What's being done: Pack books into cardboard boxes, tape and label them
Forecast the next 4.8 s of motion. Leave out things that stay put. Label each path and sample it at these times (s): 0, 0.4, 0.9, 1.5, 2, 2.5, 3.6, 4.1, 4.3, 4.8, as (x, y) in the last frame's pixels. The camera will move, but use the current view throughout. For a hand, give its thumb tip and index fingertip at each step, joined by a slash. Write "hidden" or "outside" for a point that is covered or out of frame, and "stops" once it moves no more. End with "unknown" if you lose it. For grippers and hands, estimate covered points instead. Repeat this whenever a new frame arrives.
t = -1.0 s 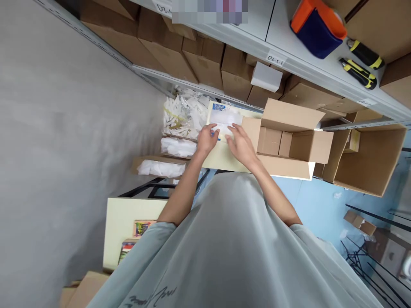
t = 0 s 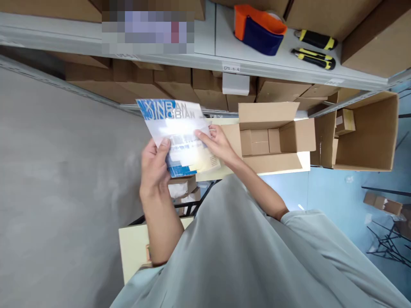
brown cardboard shipping box: (268, 139) (268, 139) (268, 139) (268, 139) (268, 139) (268, 139) (268, 139) (257, 140) (255, 140) (256, 134)
blue and white book in plastic wrap: (180, 137) (277, 118) (270, 140) (267, 142) (267, 143) (268, 144) (262, 142) stops
left hand: (170, 138)/(174, 135) (270, 129)/(258, 121) (259, 133)/(261, 128) (255, 139)/(258, 135) (256, 139)/(257, 137) (256, 140)/(256, 137) (241, 148)/(233, 136) (240, 156)/(235, 148) (244, 177)/(244, 160) (245, 142)/(227, 108)
right hand: (194, 129)/(198, 125) (293, 111)/(285, 103) (267, 131)/(256, 129) (264, 137)/(256, 134) unknown

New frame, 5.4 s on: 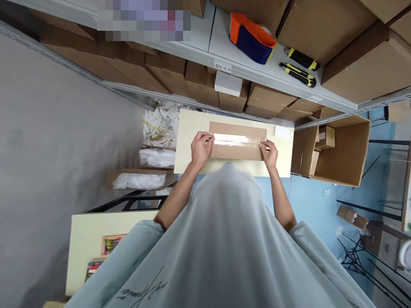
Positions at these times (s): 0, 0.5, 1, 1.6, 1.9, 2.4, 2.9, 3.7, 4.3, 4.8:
orange and blue tape dispenser: (252, 38) (252, 38) (254, 43) (242, 112) (244, 137) (233, 149) (230, 154) (249, 148) (239, 141) (239, 142)
left hand: (212, 139)/(215, 138) (212, 138)/(217, 136) (241, 42)/(261, 19) (236, 136)/(235, 132) (233, 153)/(232, 149) (210, 148)/(206, 133) (204, 145)/(202, 144) (199, 134)/(196, 138) (204, 138)/(201, 140) (208, 140)/(204, 136)
right hand: (260, 145)/(260, 144) (259, 144)/(260, 140) (257, 49)/(261, 37) (236, 129)/(236, 121) (235, 153)/(234, 140) (226, 164)/(228, 156) (226, 169)/(232, 163) (249, 159)/(257, 157) (241, 149)/(249, 147) (239, 152)/(248, 148)

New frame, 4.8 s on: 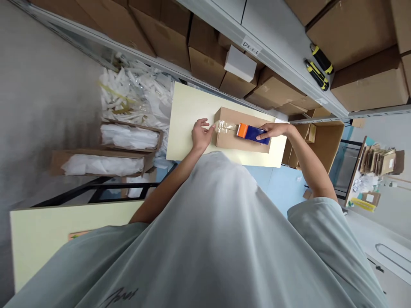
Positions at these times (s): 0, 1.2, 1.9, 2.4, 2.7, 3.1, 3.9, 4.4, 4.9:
orange and blue tape dispenser: (253, 133) (291, 139) (283, 141) (278, 144) (283, 137) (289, 83) (283, 42) stops
left hand: (214, 126)/(209, 122) (214, 126)/(215, 125) (216, 126)/(218, 127) (216, 125)/(216, 126) (216, 123)/(211, 120) (284, 105)/(291, 94) (233, 114)/(227, 100) (226, 127)/(214, 120) (228, 126)/(214, 116)
right hand: (256, 144)/(260, 141) (293, 146)/(297, 145) (281, 147)/(284, 147) (278, 149)/(275, 148) (284, 144)/(285, 141) (291, 101)/(291, 91) (282, 106)/(289, 90) (265, 135)/(263, 131) (264, 134)/(268, 129)

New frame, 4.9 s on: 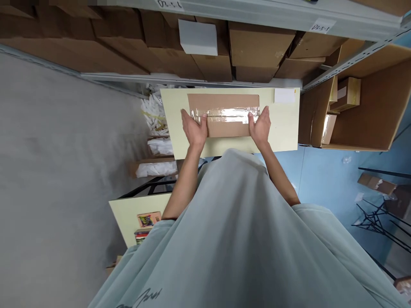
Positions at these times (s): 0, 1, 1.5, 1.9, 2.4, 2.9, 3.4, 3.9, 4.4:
brown cardboard shipping box: (225, 115) (221, 104) (218, 117) (212, 120) stops
orange and blue tape dispenser: outside outside outside outside outside (232, 65) (260, 134) (264, 155) (268, 158)
left hand: (206, 115)/(190, 107) (182, 109)/(183, 101) (187, 141)/(189, 138) (169, 130)/(174, 119) outside (230, 103)/(227, 95) (262, 154)/(255, 148) (261, 165)/(256, 159) (261, 173)/(262, 172)
right hand: (249, 112)/(261, 104) (258, 110)/(261, 103) (245, 140)/(248, 140) (259, 127)/(264, 120) outside (234, 86)/(225, 77) (262, 152)/(252, 147) (268, 169)/(264, 161) (274, 169)/(269, 162)

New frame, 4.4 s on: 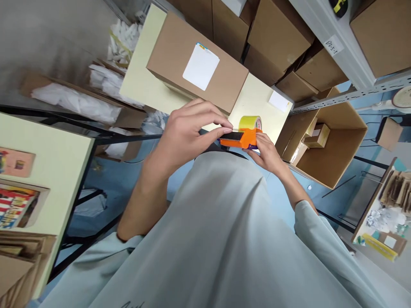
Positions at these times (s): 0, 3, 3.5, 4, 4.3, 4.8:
brown cardboard shipping box: (198, 68) hidden (212, 73) (210, 89) (212, 90) (211, 92)
orange and blue tape dispenser: (242, 135) (250, 138) (253, 103) (209, 125) (205, 129) (257, 132)
right hand: (244, 151)/(241, 143) (250, 144)/(252, 141) (257, 111)/(257, 109) (219, 133)/(213, 132) (213, 137)/(208, 135) (263, 136)/(258, 138)

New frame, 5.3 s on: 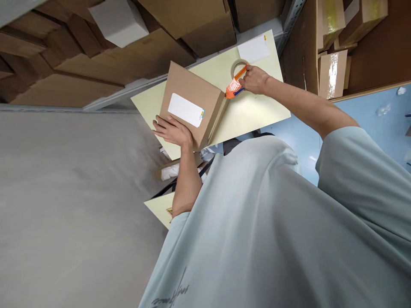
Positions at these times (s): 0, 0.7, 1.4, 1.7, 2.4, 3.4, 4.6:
brown cardboard shipping box: (193, 108) (176, 120) (181, 117) (181, 117) (180, 116) (174, 115) (166, 114)
orange and blue tape dispenser: (237, 80) (219, 134) (231, 97) (233, 96) (241, 93) (231, 64) outside
left hand: (167, 116)/(156, 116) (208, 104)/(205, 97) (226, 123)/(222, 117) (220, 122)/(219, 114) (219, 124)/(222, 116) (219, 122)/(223, 115) (194, 110)/(178, 94)
right hand: (245, 84)/(246, 86) (230, 139)/(224, 138) (238, 103)/(238, 99) (235, 106)/(240, 99) (236, 93)/(250, 96) (224, 76)/(234, 75) outside

